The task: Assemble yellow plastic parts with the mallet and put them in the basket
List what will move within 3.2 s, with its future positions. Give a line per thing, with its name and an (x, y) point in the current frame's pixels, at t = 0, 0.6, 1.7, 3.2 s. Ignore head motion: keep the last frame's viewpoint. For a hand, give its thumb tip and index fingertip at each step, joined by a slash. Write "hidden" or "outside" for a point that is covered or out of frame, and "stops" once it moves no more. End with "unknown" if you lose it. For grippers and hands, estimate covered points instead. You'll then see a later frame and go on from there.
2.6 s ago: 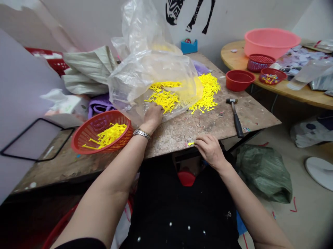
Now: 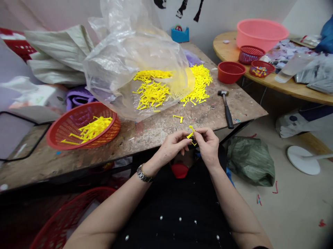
straight yellow plastic pin: (193, 129) (200, 128) (194, 132) (194, 135)
right hand: (195, 132)/(194, 134) (201, 133)/(199, 130) (198, 139)/(192, 130) (199, 142)/(192, 132)

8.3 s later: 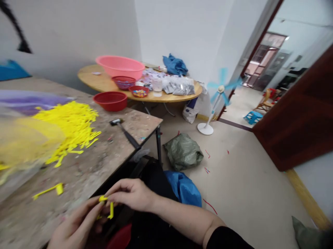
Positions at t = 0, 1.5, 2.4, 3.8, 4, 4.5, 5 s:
small mallet with black handle: (126, 133) (124, 136) (112, 155) (76, 207) (81, 192) (105, 172) (136, 143)
straight yellow plastic pin: (106, 199) (26, 215) (34, 214) (35, 214) (33, 213) (30, 214) outside
L-shaped yellow plastic part: (108, 205) (25, 223) (31, 222) (31, 222) (31, 221) (28, 223) outside
left hand: (106, 203)/(107, 204) (9, 230)/(23, 225) (18, 226)/(32, 220) (15, 228)/(34, 220) (15, 227)/(34, 221) (15, 227)/(30, 220) unknown
right hand: (101, 201)/(105, 199) (130, 142)/(133, 136) (127, 169)/(123, 162) (109, 206)/(91, 193) (108, 205)/(90, 191) (121, 184)/(112, 171) (132, 152)/(135, 142)

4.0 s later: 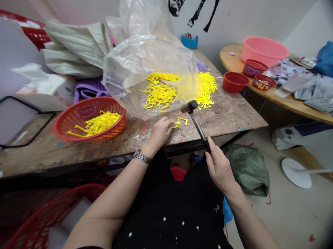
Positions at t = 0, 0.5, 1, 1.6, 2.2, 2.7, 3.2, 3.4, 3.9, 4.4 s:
small mallet with black handle: (201, 133) (210, 131) (233, 127) (231, 124) stops
straight yellow plastic pin: (177, 124) (177, 123) (147, 108) hidden hidden hidden hidden hidden hidden hidden
L-shaped yellow plastic part: (175, 127) (175, 126) (146, 113) hidden hidden hidden hidden hidden hidden hidden
L-shaped yellow plastic part: (184, 120) (184, 120) (184, 120) (184, 120) (185, 121) (184, 123) (182, 128) stops
left hand: (173, 124)/(175, 127) (173, 124)/(175, 126) (142, 112)/(145, 113) (135, 109)/(135, 102) (183, 123)/(183, 122) (182, 123)/(182, 125) (182, 128)/(182, 129) stops
right hand: (206, 154)/(205, 137) (216, 148)/(215, 135) (230, 132)/(232, 125) (228, 130)/(226, 124) (212, 141)/(206, 138) (208, 123)/(203, 122) (203, 109)/(201, 110) (201, 108)/(200, 109) (202, 109)/(201, 110) (200, 114)/(197, 114)

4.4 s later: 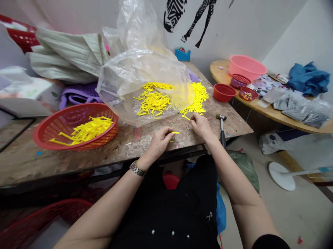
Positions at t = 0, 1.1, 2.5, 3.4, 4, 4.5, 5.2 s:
L-shaped yellow plastic part: (175, 134) (189, 147) (191, 146) (192, 147) stops
straight yellow plastic pin: (186, 118) (193, 140) (196, 145) stops
left hand: (174, 133)/(174, 135) (191, 147)/(190, 149) (192, 145)/(193, 148) (191, 146)/(192, 150) (192, 147)/(193, 150) stops
right hand: (193, 121)/(190, 122) (193, 141)/(194, 140) (197, 149)/(192, 144) (197, 150)/(192, 144) (199, 150)/(194, 144) (199, 150)/(193, 145) (197, 151)/(193, 146)

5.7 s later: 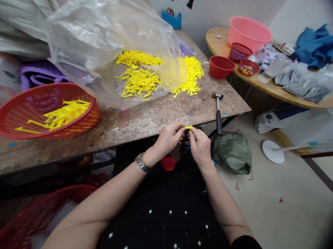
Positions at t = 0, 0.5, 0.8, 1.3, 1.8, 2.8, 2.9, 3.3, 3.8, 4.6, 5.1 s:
left hand: (185, 129)/(186, 133) (185, 130)/(186, 135) (185, 131)/(186, 136) (190, 130)/(189, 132) (190, 132)/(189, 134) (191, 133)/(190, 134) (191, 132)/(190, 134) (192, 133)/(191, 135) (192, 133)/(191, 136) (191, 134)/(191, 137) (189, 134)/(189, 138)

